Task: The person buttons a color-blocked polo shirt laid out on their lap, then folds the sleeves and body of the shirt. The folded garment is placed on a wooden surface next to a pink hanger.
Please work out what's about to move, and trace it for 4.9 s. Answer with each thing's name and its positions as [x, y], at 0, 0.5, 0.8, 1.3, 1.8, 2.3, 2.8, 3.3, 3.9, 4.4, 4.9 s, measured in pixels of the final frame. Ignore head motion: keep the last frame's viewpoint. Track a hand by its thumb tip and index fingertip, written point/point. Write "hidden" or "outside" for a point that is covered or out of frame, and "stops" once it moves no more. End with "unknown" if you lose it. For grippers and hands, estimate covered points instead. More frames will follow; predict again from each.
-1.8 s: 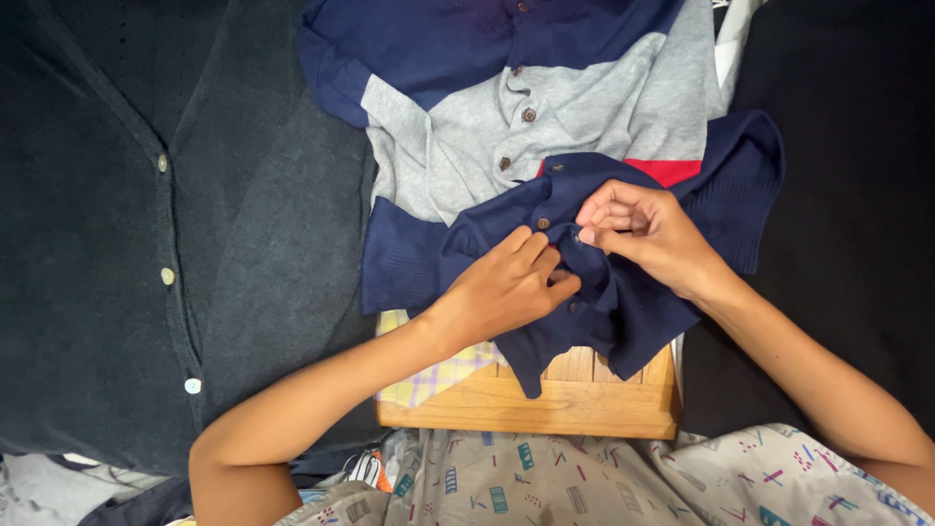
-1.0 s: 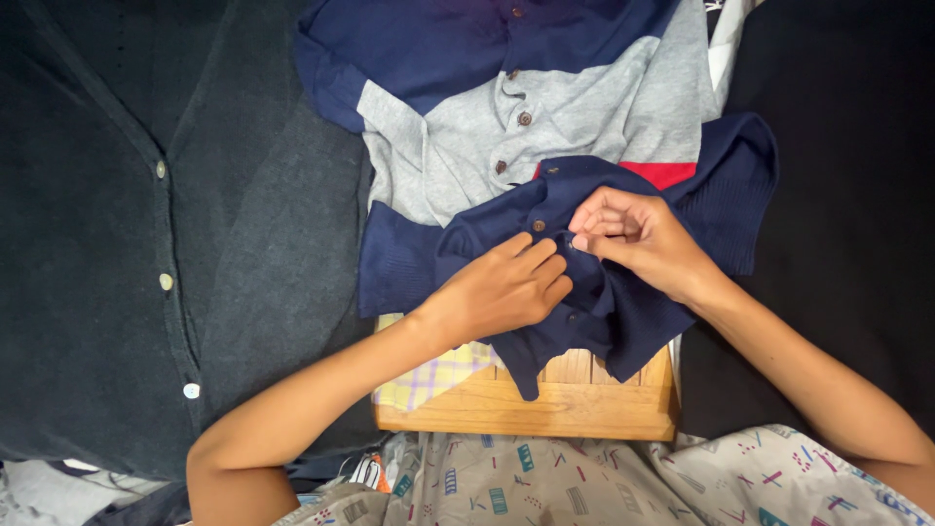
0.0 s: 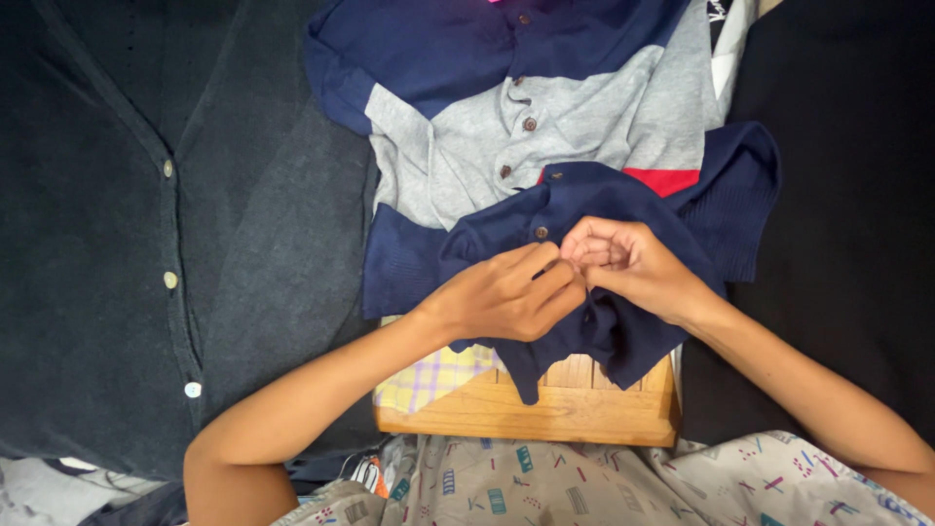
left hand: [566, 289]/[566, 283] [570, 291]/[567, 286] [568, 289]/[564, 284] [562, 285]/[562, 278] [561, 265]/[564, 269] [562, 255]/[554, 272] [566, 267]/[571, 235] [565, 264]/[551, 257] [564, 258]/[546, 262] [572, 261]/[552, 264] [567, 255]/[547, 258]

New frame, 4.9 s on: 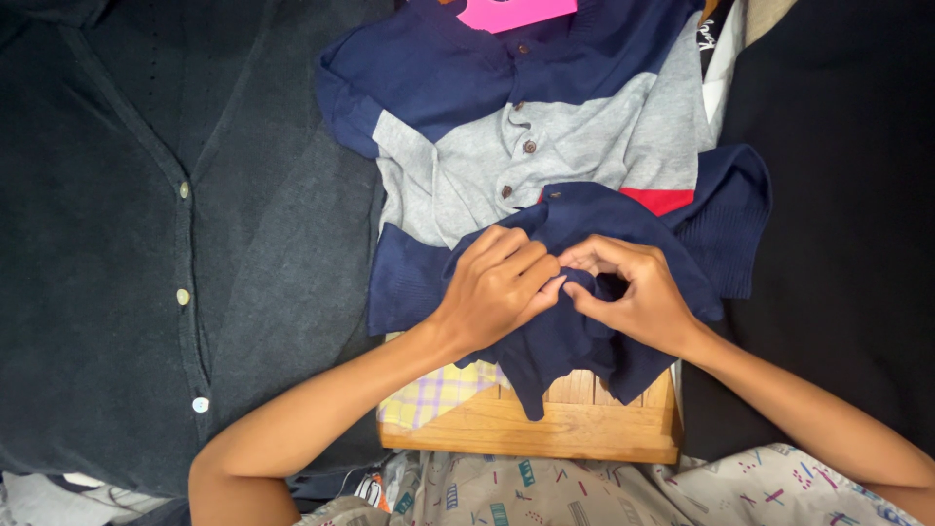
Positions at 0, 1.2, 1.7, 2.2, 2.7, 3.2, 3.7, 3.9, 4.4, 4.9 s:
left hand: [565, 270]/[546, 274] [547, 242]/[552, 234] [563, 261]/[568, 276] [568, 276]/[564, 278] [566, 277]/[558, 276] [564, 281]/[566, 274] [564, 276]/[566, 278] [565, 274]/[571, 274] [565, 277]/[574, 276] [565, 271]/[577, 270]
right hand: [564, 284]/[564, 263] [595, 244]/[580, 246] [597, 247]/[576, 243] [586, 260]/[578, 256] [575, 267]/[579, 260] [581, 265]/[576, 264] [580, 267]/[571, 268] [579, 273]/[571, 273] [573, 279]/[570, 281] [578, 278]/[576, 281]

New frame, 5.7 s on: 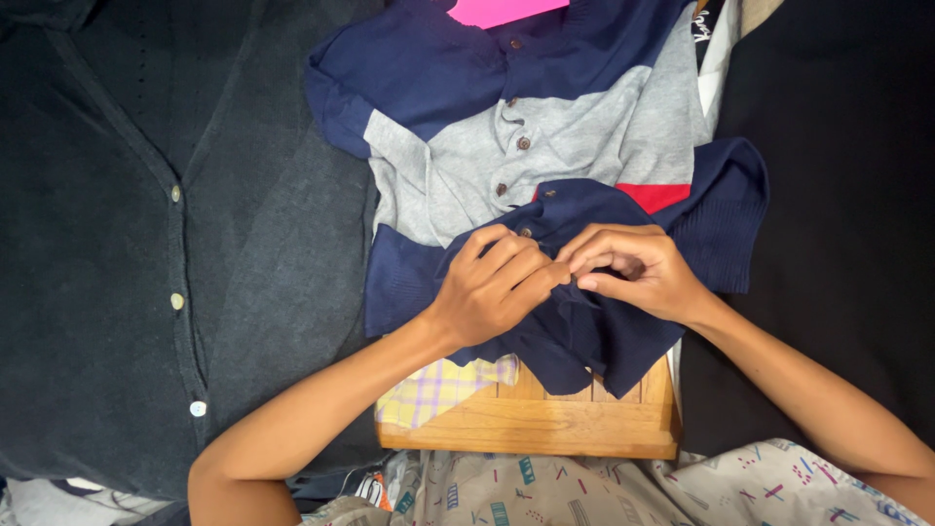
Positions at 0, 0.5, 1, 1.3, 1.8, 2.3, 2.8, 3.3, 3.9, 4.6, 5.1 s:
navy, gray and red buttoned shirt: [539, 184] [538, 187] [535, 212] [534, 208] [534, 217] [531, 235] [527, 204] [524, 197] [519, 209] stops
left hand: [554, 282]/[564, 265] [561, 290]/[565, 276] [490, 257]/[467, 247] [572, 364]/[591, 335] [470, 422]/[458, 353] [406, 323]/[408, 322] [428, 339]/[433, 289] [423, 359]/[410, 307] [334, 276]/[335, 207] [339, 277]/[304, 242] [393, 335]/[417, 324]
right hand: [573, 277]/[568, 273] [574, 276]/[570, 276] [593, 269]/[594, 266] [708, 288]/[665, 275] [712, 284]/[712, 274] [850, 312]/[845, 273] [625, 365]/[608, 338] [660, 352]/[639, 353] [746, 258]/[713, 250] [684, 267]/[678, 247] [705, 235]/[705, 229]

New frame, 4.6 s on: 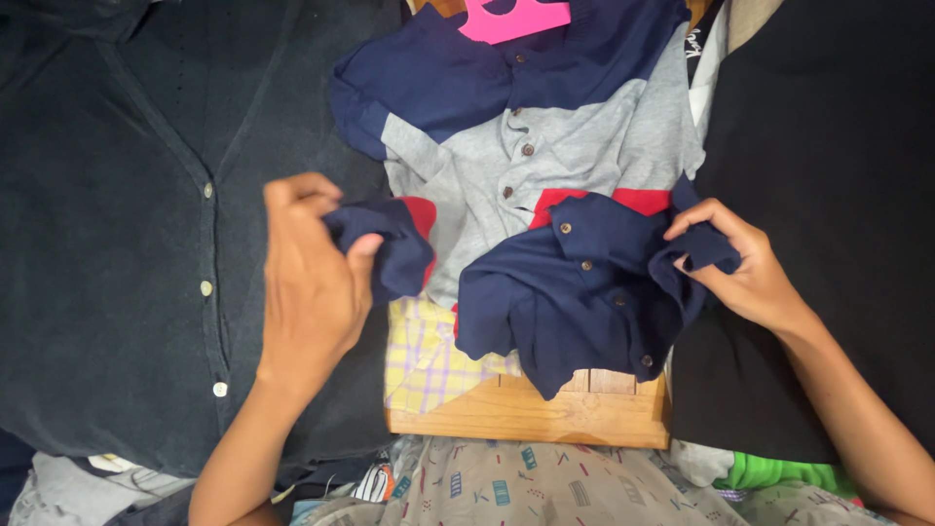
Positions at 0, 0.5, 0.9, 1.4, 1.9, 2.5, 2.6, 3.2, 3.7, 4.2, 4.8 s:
navy, gray and red buttoned shirt: [529, 193] [527, 197] [530, 195] [546, 210] [543, 211] [531, 230] [545, 254] [547, 296] [536, 219] [524, 218] [520, 225]
pink plastic hanger: [514, 25] [514, 25] [514, 25] [514, 25] [514, 25] [514, 25] [514, 25] [504, 123] [502, 116] [488, 124] [479, 139]
left hand: [369, 243]/[336, 218] [410, 307]/[433, 296] [499, 313]/[543, 302] [462, 316]/[467, 326] [421, 357]/[449, 347] [463, 367]/[479, 346] [482, 388]/[435, 390] [471, 435]/[393, 413] [360, 194]/[350, 165] [382, 188]/[367, 163] [353, 240]/[343, 197]
right hand: [678, 256]/[673, 237] [698, 226]/[698, 221] [732, 215]/[720, 211] [791, 207]/[789, 205] [719, 375]/[705, 254] [759, 307]/[755, 295] [763, 321]/[803, 317] [779, 384]/[709, 333] [674, 108]/[669, 79] [630, 112]/[629, 85] [645, 100]/[645, 84]

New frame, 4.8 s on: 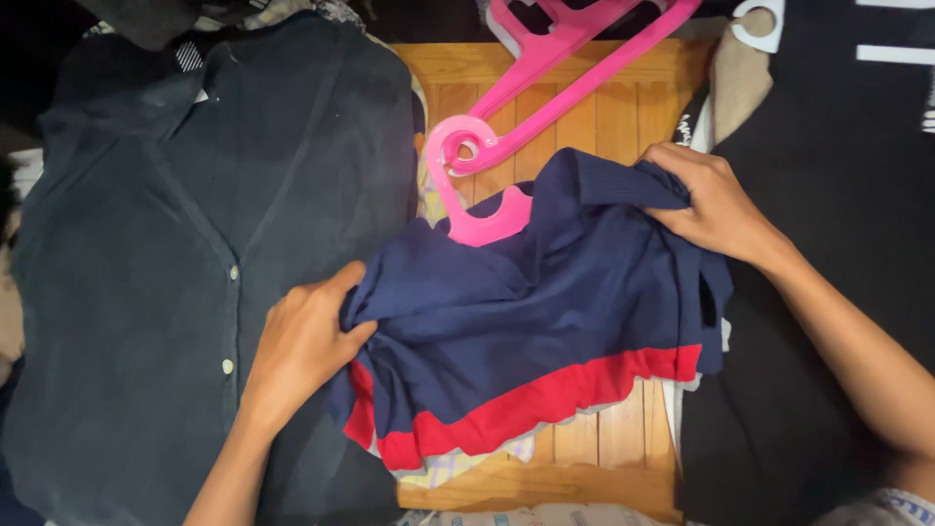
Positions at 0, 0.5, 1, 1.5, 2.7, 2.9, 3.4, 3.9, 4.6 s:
navy, gray and red buttoned shirt: [526, 314] [659, 374] outside outside [928, 139] outside outside outside outside
pink plastic hanger: [486, 225] [618, 292] outside outside outside outside outside outside hidden
left hand: [368, 327]/[359, 287] [434, 376]/[413, 366] [851, 321]/[891, 258] outside [826, 24]/outside [837, 10]/outside [873, 5]/outside outside [818, 507]/[860, 460]
right hand: [641, 197]/[640, 184] [857, 312]/[870, 288] unknown

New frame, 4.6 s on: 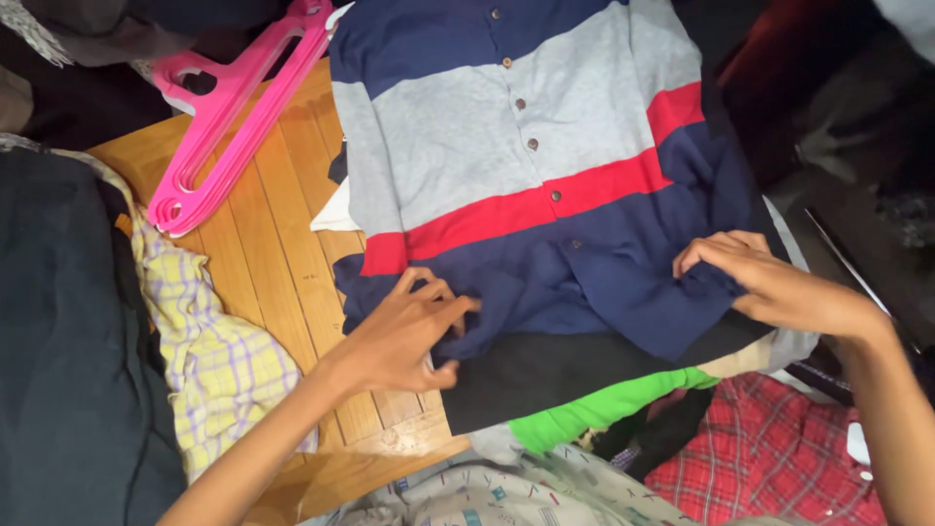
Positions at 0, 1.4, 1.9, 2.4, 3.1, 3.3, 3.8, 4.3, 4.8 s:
navy, gray and red buttoned shirt: [538, 168] [554, 210] [548, 209] [546, 207] [550, 193] [568, 187] [559, 197] [552, 202] [556, 209]
left hand: [453, 367]/[473, 316] [567, 323]/[568, 329] [556, 240]/[572, 236] [600, 292]/[613, 258] [587, 305]/[615, 261] [600, 300]/[630, 251] [580, 352]/[598, 310] [551, 345]/[569, 321] [404, 297]/[380, 264]
right hand: [758, 303]/[680, 280] [913, 269]/[917, 251] [748, 319]/[717, 314] [689, 210]/[716, 227] [748, 211]/[729, 179] [797, 191]/[790, 155] [759, 273]/[776, 206] [749, 276]/[746, 257] [617, 240]/[613, 210]

